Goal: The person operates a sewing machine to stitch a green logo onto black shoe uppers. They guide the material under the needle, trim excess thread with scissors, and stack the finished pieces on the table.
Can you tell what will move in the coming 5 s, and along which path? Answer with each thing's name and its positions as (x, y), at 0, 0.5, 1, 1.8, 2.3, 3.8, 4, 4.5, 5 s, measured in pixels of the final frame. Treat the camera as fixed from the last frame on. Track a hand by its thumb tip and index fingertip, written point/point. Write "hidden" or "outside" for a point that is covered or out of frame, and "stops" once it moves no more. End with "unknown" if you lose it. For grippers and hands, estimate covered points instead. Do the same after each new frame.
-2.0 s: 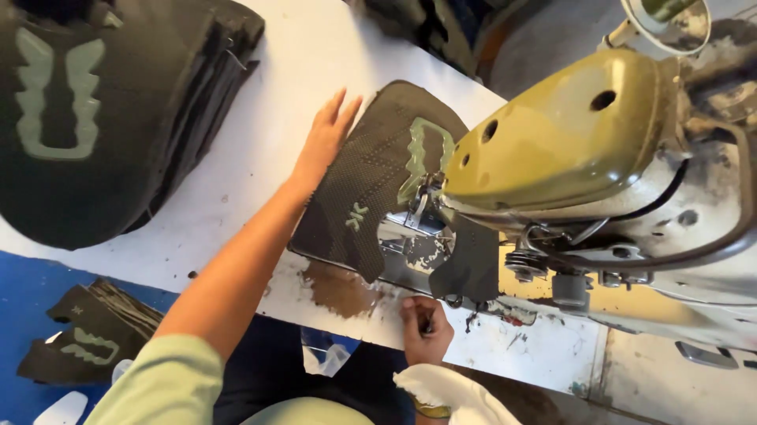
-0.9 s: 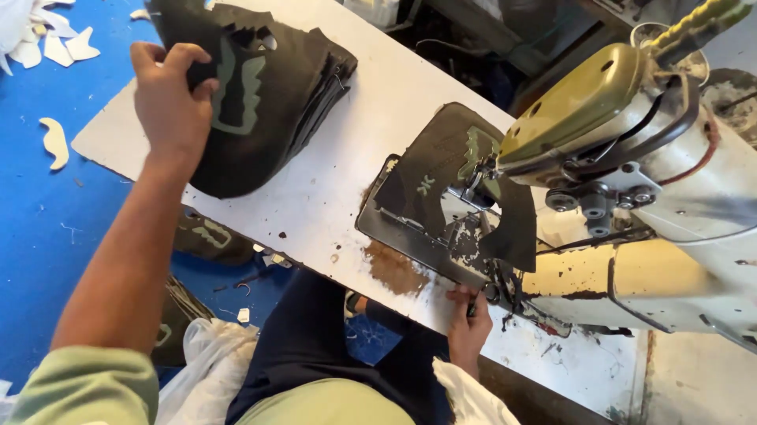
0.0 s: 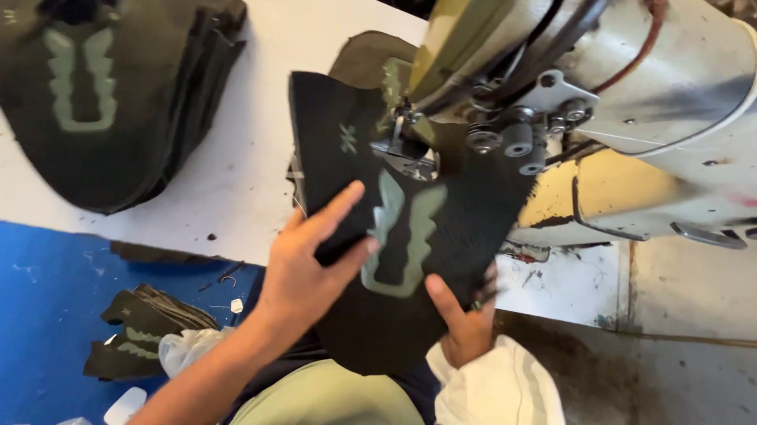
black shoe upper with green logo: (384, 71) (384, 71) (384, 71) (405, 62) (344, 59) stops
black shoe upper with green logo: (405, 230) (395, 186) (391, 177) (400, 183) (400, 183) (402, 145) (403, 139) (403, 151) (392, 139)
small thread scissors: (485, 295) (477, 225) (475, 206) hidden hidden (482, 189) (479, 194) (472, 205) (480, 212)
left hand: (373, 247)/(360, 186) (372, 183)/(360, 125) (372, 165)/(352, 108) (337, 39)/(339, 47) (295, 78)/(271, 58) (384, 193)/(369, 132) (408, 192)/(378, 135) (367, 184)/(372, 117) (393, 175)/(369, 114)
right hand: (435, 286)/(452, 250) (426, 220)/(435, 189) (427, 197)/(434, 171) (477, 157)/(476, 135) (477, 195)/(490, 179) (446, 163)/(463, 144) (466, 161)/(464, 152) (440, 181)/(448, 173) (476, 165)/(483, 164)

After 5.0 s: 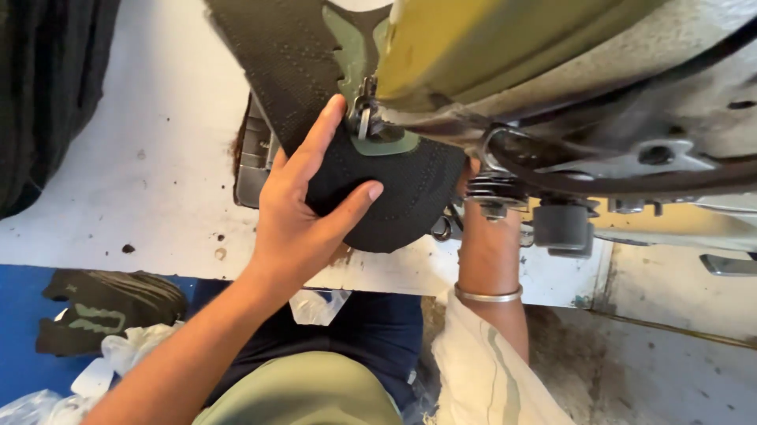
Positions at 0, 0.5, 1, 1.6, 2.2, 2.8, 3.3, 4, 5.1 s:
black shoe upper with green logo: (373, 112) (407, 130) (424, 156) (399, 171) (395, 166) (379, 171) (384, 157) (375, 143) (366, 99)
small thread scissors: (486, 221) (496, 231) (428, 280) (468, 260) (511, 238) (469, 285) (514, 259) (523, 246) (488, 240)
left hand: (373, 187)/(334, 100) (330, 158)/(326, 100) (385, 208)/(349, 142) (334, 160)/(367, 71) (340, 187)/(329, 124) (325, 174)/(339, 108) (326, 154)/(314, 87) (328, 153)/(310, 89) (314, 47)/outside
right hand: (480, 144)/(487, 141) (458, 197)/(473, 197) (397, 249)/(407, 229) (513, 219)/(486, 195) (473, 234)/(474, 205) (423, 277)/(443, 236) (466, 254)/(475, 239) (488, 238)/(495, 224) (464, 234)/(465, 235)

